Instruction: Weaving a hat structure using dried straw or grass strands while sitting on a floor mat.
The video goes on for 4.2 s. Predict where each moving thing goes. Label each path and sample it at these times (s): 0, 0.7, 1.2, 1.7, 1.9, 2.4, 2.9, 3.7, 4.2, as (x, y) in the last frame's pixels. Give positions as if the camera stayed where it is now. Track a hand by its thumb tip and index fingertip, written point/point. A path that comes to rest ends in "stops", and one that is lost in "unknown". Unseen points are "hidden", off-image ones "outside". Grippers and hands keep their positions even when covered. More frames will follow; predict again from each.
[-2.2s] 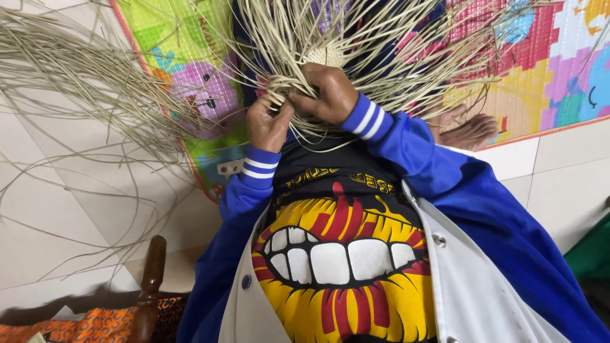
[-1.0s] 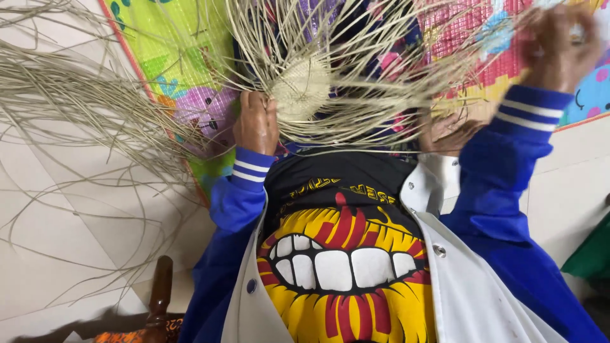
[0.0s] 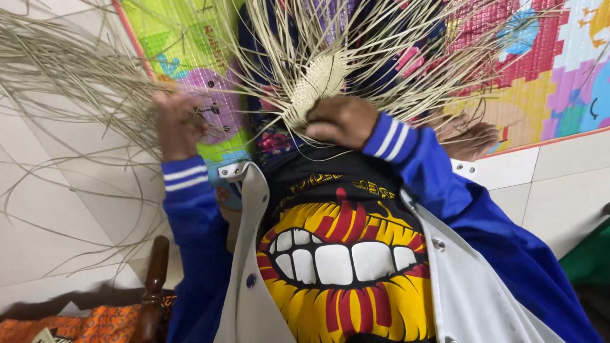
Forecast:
partly woven straw hat: (315, 86) (307, 92) (307, 95) (307, 95) (309, 93) (310, 94) (314, 95) (328, 78) (332, 81)
left hand: (155, 92)/(184, 97) (282, 126)/(279, 121) (283, 123)/(281, 118) (277, 124)/(279, 119) (276, 122)/(279, 112) (283, 118)/(284, 106) (298, 112)/(293, 114) (298, 104)/(294, 106) (298, 103)/(289, 102)
right hand: (308, 127)/(312, 119) (310, 98)/(292, 63) (311, 112)/(319, 95) (310, 104)/(320, 92) (316, 100)/(326, 91) (314, 103)/(322, 92) (310, 104)/(322, 93) (301, 105)/(298, 95) (280, 125)/(281, 118)

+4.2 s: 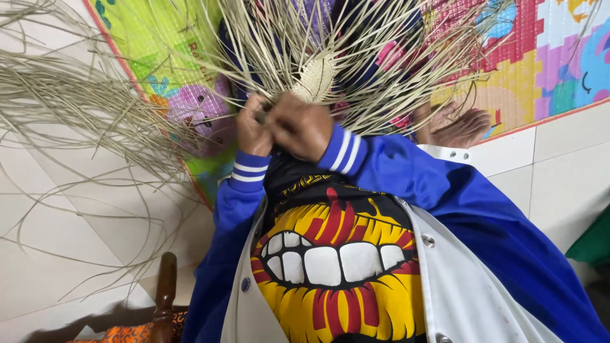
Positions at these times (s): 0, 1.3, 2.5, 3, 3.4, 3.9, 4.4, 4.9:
partly woven straw hat: (314, 83) (304, 82) stops
left hand: (283, 107)/(275, 106) (266, 120)/(257, 121) (255, 113)/(259, 121) (267, 118)/(264, 123) (268, 115)/(267, 117) (262, 122)/(263, 120) (260, 124)/(263, 122) (269, 123)/(272, 119)
right hand: (264, 129)/(266, 122) (286, 108)/(277, 103) (284, 110)/(272, 105) (286, 111)/(275, 104) (282, 108)/(275, 107) (282, 106)/(276, 104) (254, 118)/(250, 113) (279, 133)/(285, 131)

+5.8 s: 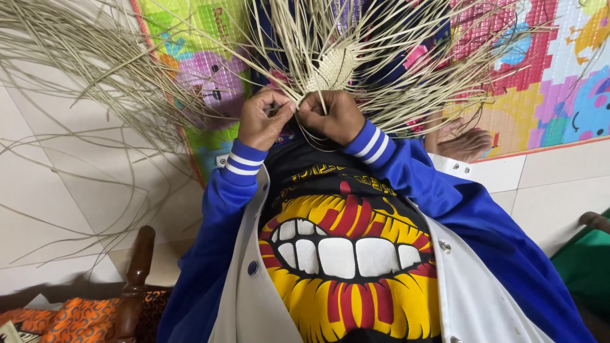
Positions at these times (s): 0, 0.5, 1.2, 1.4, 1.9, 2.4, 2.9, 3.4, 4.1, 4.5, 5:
right hand: (300, 116)/(303, 115) (304, 84)/(310, 84) (293, 112)/(295, 107) (294, 112)/(298, 108) (306, 125)/(308, 125) (302, 113)/(312, 128) (295, 99)/(301, 101) (296, 98)/(299, 88) (303, 110)/(310, 104) (308, 117)/(316, 127) (303, 93)/(305, 96)

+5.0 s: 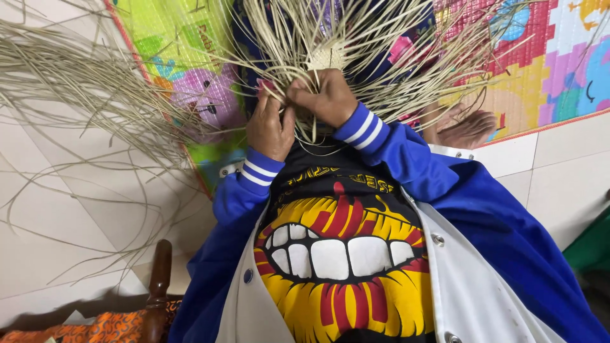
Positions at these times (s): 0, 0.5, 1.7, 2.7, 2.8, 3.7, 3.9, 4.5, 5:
partly woven straw hat: (321, 67) (320, 67) (320, 66) (313, 68) (313, 68) (305, 74) (308, 74) stops
left hand: (290, 107)/(287, 96) (289, 106)/(286, 90) (293, 97)/(289, 92) (280, 96)/(276, 90) (277, 93)/(274, 89) (277, 87)/(269, 98) (280, 76)/(272, 87) (268, 103)/(258, 103) (271, 101)/(271, 92)

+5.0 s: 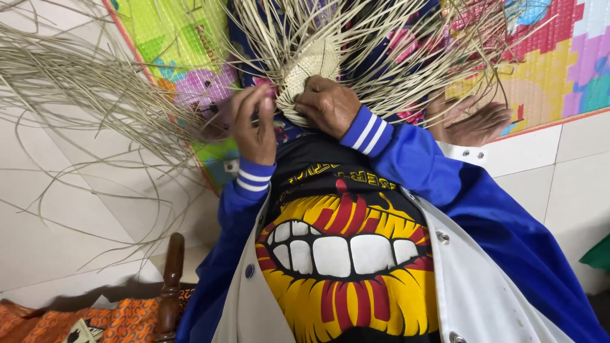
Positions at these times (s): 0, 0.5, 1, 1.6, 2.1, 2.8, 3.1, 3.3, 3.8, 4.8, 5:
left hand: (269, 98)/(270, 90) (283, 101)/(278, 91) (269, 89)/(270, 121) (287, 99)/(282, 100) (292, 85)/(291, 81) (296, 147)/(292, 145) (267, 122)/(270, 112) (271, 107)/(266, 110) (267, 108)/(267, 105) (272, 113)/(275, 109) (274, 110)/(277, 110)
right hand: (298, 106)/(302, 106) (293, 111)/(298, 111) (301, 124)/(306, 119) (287, 95)/(280, 83) (284, 120)/(283, 121) (292, 88)/(285, 82) (287, 88)/(285, 82) (285, 90)/(286, 86) (286, 91)/(285, 88) (280, 116)/(282, 115) (282, 124)/(281, 119)

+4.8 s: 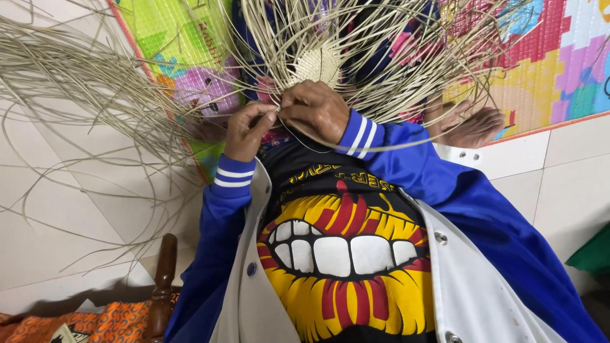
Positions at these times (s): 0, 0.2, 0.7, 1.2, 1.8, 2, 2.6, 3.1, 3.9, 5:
partly woven straw hat: (314, 76) (315, 76) (316, 77) (322, 74) (316, 74) (314, 73) (307, 87) (292, 119) (320, 107) (301, 91)
left hand: (274, 115)/(277, 111) (276, 112)/(279, 112) (280, 110)/(278, 108) (285, 109)/(284, 107) (278, 106)/(276, 100) (279, 104)/(273, 100) (276, 119)/(272, 122) (262, 151)/(259, 146) (289, 134)/(288, 133) (268, 124)/(269, 122)
right hand: (283, 118)/(285, 117) (286, 126)/(284, 121) (293, 121)/(298, 118) (267, 102)/(275, 106) (276, 107)/(281, 103) (280, 110)/(283, 111) (287, 131)/(294, 132) (254, 146)/(259, 144) (288, 142)/(292, 133) (285, 133)/(268, 124)

